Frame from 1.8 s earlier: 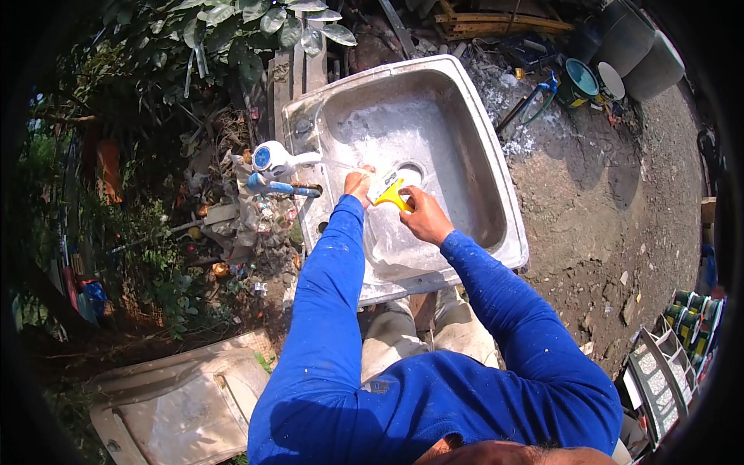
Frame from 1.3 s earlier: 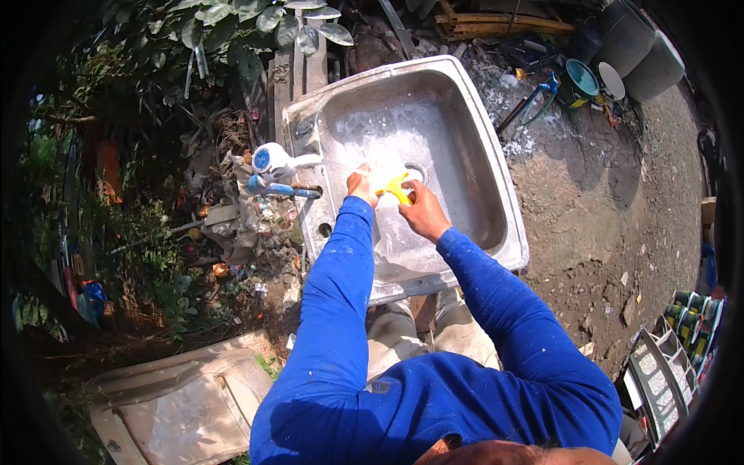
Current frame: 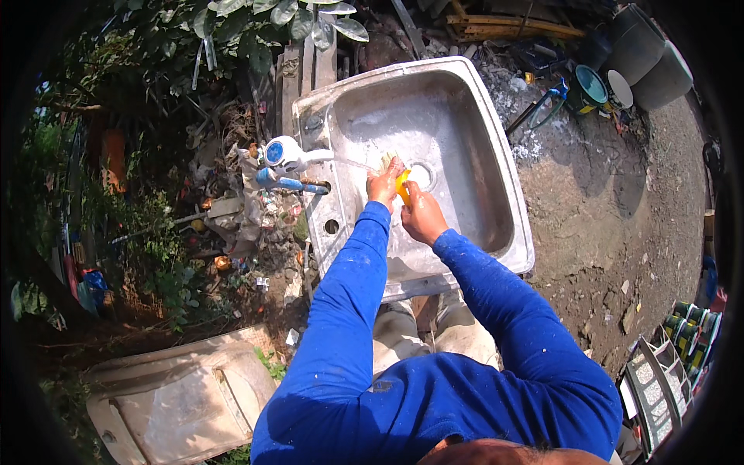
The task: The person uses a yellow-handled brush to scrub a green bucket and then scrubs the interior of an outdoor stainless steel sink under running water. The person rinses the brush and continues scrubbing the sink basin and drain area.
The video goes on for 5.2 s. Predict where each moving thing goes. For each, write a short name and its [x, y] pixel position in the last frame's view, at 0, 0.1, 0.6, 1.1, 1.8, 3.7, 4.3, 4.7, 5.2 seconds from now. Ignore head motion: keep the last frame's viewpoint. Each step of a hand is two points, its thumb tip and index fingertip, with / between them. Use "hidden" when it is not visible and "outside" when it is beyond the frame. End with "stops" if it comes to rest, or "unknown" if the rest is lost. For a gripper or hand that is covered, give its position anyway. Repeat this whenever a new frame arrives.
yellow-handled paintbrush: [400, 181] [396, 184] [390, 195] [397, 197] [400, 198] [388, 194] [405, 187] [382, 186] [394, 183]
left hand: [394, 160]/[386, 169] [385, 162]/[386, 170] [382, 158]/[392, 156] [375, 182]/[381, 175] [370, 185]/[371, 177] [368, 170]/[369, 164] [419, 150]/[415, 154] [383, 140]/[388, 142] [379, 146]/[387, 145]
right hand: [405, 207]/[406, 187] [404, 210]/[405, 188] [407, 217]/[404, 196] [412, 220]/[407, 201] [417, 219]/[416, 202] [407, 216]/[403, 195] [423, 212]/[420, 192] [409, 212]/[401, 189] [416, 209]/[413, 185]

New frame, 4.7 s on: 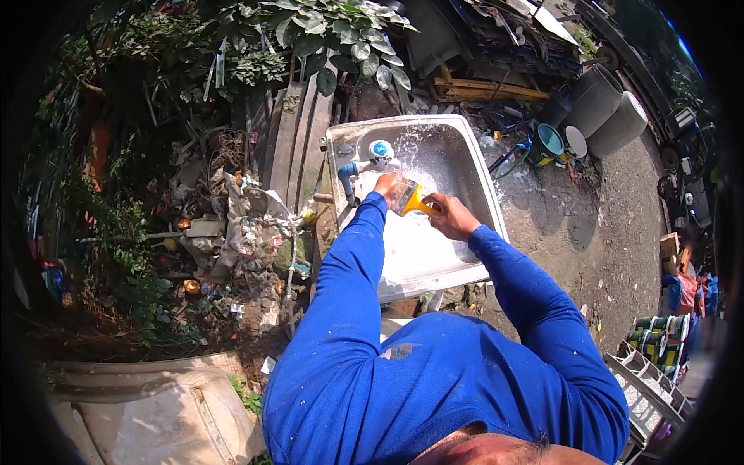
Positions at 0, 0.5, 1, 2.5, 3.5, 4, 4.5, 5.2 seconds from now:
left hand: [401, 172]/[404, 175] [399, 175]/[405, 176] [376, 165]/[398, 163] [374, 168]/[392, 169] [383, 189]/[394, 188] [378, 192]/[383, 185] [386, 186]/[378, 185] [396, 181]/[398, 188]
right hand: [433, 220]/[426, 204] [436, 219]/[432, 203] [431, 216]/[431, 203] [436, 221]/[429, 214] [436, 213]/[424, 201] [427, 216]/[417, 202] [409, 222]/[403, 206] [435, 234]/[424, 219]

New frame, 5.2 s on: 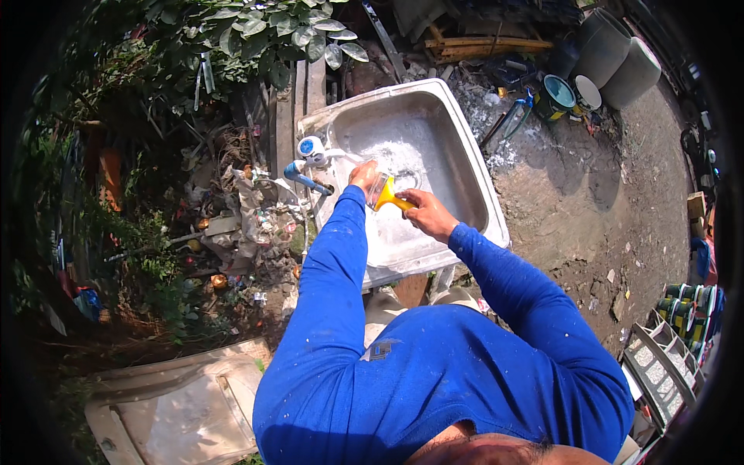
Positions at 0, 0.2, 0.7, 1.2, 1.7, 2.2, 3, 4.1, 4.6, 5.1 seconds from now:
yellow-handled paintbrush: [386, 193] [387, 191] [387, 183] [391, 180] [397, 183] [388, 191] [395, 180] [394, 170] [389, 185] [394, 180]
left hand: [374, 160]/[378, 167] [371, 161]/[375, 166] [364, 166]/[371, 165] [364, 175]/[378, 176] [376, 170]/[379, 168] [371, 173]/[366, 173] [340, 167]/[351, 166] [342, 159]/[371, 153] [336, 157]/[360, 150] [344, 152]/[365, 150]
right hand: [407, 216]/[396, 200] [408, 215]/[397, 198] [403, 204]/[395, 188] [405, 202]/[399, 185] [413, 206]/[405, 188] [404, 210]/[397, 192] [414, 202]/[407, 187] [403, 191]/[404, 173] [406, 208]/[399, 192] [405, 202]/[402, 186]

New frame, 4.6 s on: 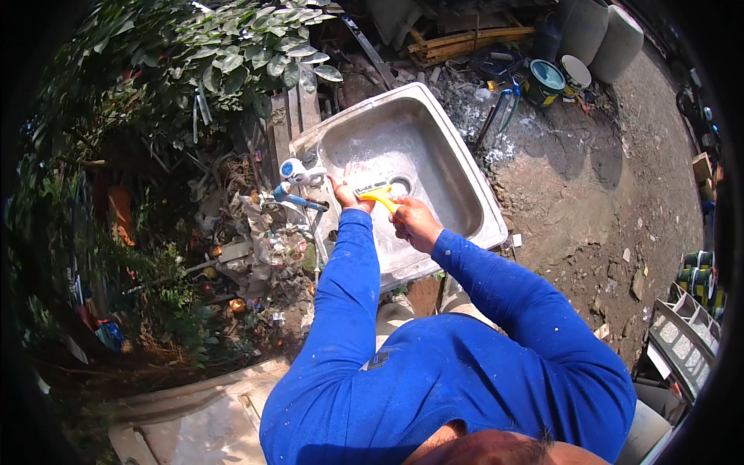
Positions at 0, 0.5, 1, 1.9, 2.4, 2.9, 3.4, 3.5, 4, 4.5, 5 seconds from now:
yellow-handled paintbrush: [377, 194] [382, 189] [375, 192] [354, 209] [346, 218] [349, 217] [355, 217] [355, 217] [353, 210] [366, 200] [380, 231]
left hand: [325, 175]/[349, 164] [333, 169]/[354, 163] [342, 177]/[350, 173] [355, 200]/[355, 194] [351, 223]/[355, 208] [353, 226]/[354, 215] [357, 227]/[361, 213] [356, 226]/[360, 212] [352, 209]/[356, 202] [366, 198]/[369, 193] [385, 232]/[387, 226]
right hand: [395, 215]/[388, 200] [394, 209]/[391, 194] [390, 212]/[383, 198] [361, 210]/[363, 200] [336, 196]/[346, 194] [349, 182]/[357, 196] [364, 192]/[363, 196] [367, 201]/[367, 196] [372, 187]/[371, 187] [377, 211]/[374, 194] [391, 240]/[385, 228]

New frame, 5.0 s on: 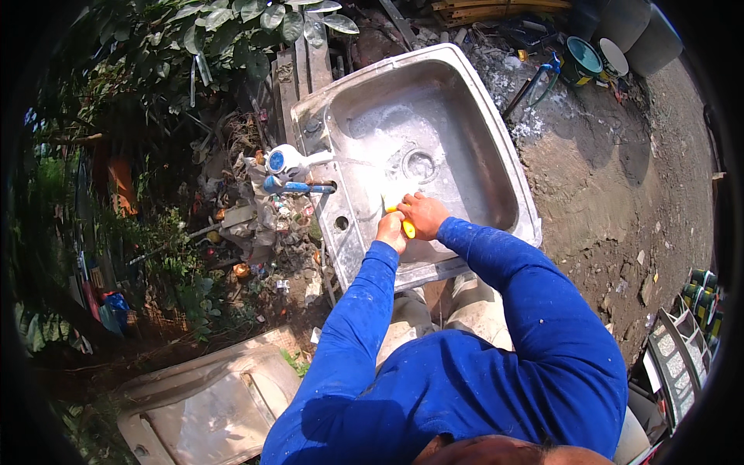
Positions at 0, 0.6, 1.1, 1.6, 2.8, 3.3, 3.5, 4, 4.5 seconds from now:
yellow-handled paintbrush: [396, 214] [396, 166] [407, 142] [404, 145] [411, 155] [415, 143] [421, 139] [433, 132] [406, 142]
left hand: [402, 214]/[404, 207] [404, 217]/[395, 210] [426, 231]/[407, 214] [428, 241]/[410, 214] [428, 237]/[411, 207] [429, 236]/[409, 206] [437, 228]/[413, 202] [450, 184]/[430, 162] [450, 183]/[432, 159]
right hand: [409, 227]/[402, 212] [391, 165]/[396, 164] [404, 138]/[405, 135] [410, 161]/[401, 150] [418, 176]/[408, 167] [423, 163]/[411, 153] [430, 159]/[418, 150] [439, 148]/[430, 138] [417, 160]/[403, 149]

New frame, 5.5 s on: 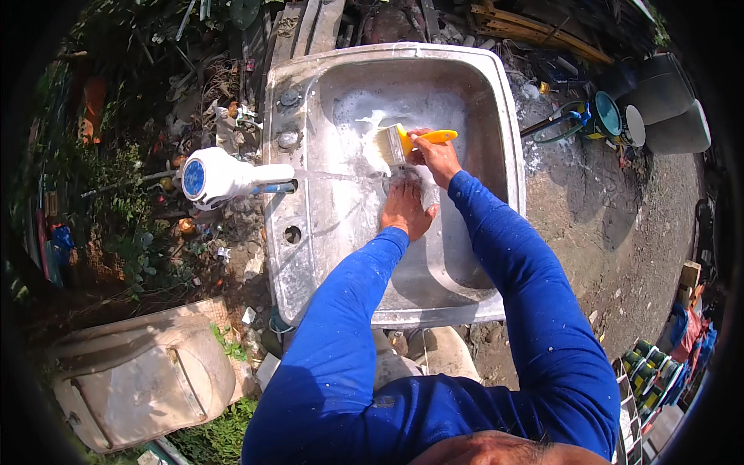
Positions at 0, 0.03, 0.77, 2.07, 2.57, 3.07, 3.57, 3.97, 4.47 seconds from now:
yellow-handled paintbrush: [406, 142] [411, 138] [420, 134] [393, 157] [390, 156] [416, 132] [405, 138] [406, 128] [390, 122]
right hand: [425, 129]/[421, 126] [427, 128]/[423, 125] [428, 132]/[425, 129] [407, 177]/[393, 162] [403, 181]/[388, 166] [431, 126]/[426, 126] [422, 127]/[420, 127] [418, 124]/[416, 123] [397, 132]/[396, 127]

